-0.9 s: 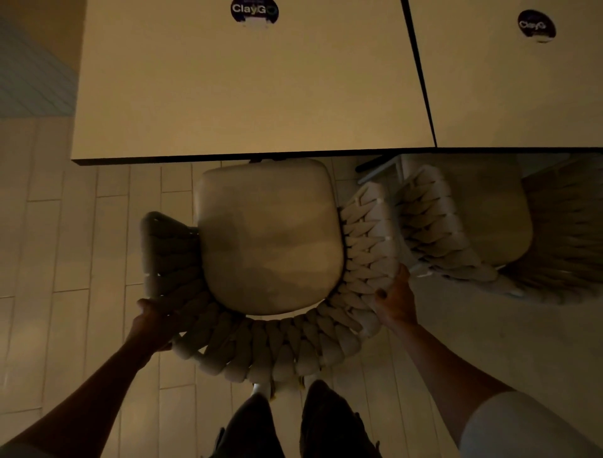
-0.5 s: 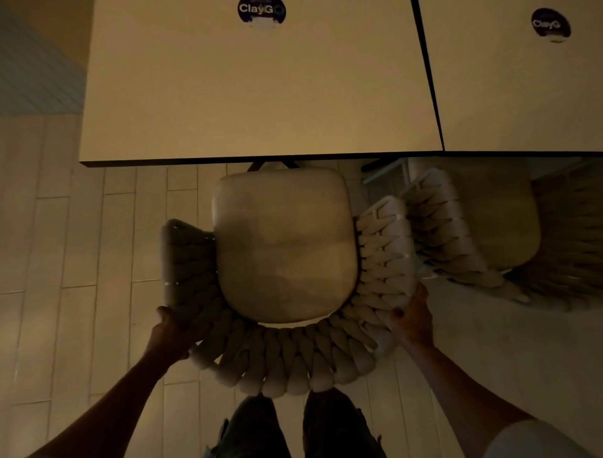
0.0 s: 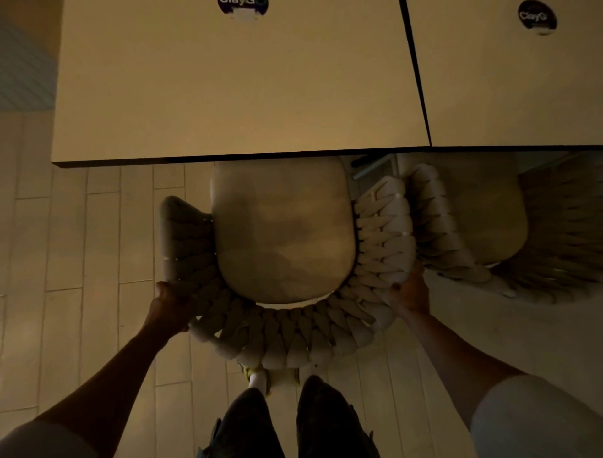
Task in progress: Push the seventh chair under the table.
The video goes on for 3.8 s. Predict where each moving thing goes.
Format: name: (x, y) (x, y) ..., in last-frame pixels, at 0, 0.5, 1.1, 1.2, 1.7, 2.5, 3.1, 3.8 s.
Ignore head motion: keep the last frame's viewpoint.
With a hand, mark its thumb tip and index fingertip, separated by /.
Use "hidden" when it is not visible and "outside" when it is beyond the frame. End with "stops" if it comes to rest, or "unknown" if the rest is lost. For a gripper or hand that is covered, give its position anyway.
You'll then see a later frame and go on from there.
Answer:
left hand: (196, 300)/(180, 288) (197, 288)/(179, 281) (201, 286)/(182, 275) (202, 285)/(182, 273) (201, 282)/(184, 271) (198, 283)/(181, 273) (198, 285)/(181, 272) (215, 252)/(204, 230)
right hand: (391, 285)/(417, 259) (385, 281)/(413, 254) (389, 276)/(414, 257) (390, 276)/(416, 253) (390, 277)/(416, 256) (386, 279)/(415, 249) (389, 281)/(412, 260) (392, 240)/(412, 238)

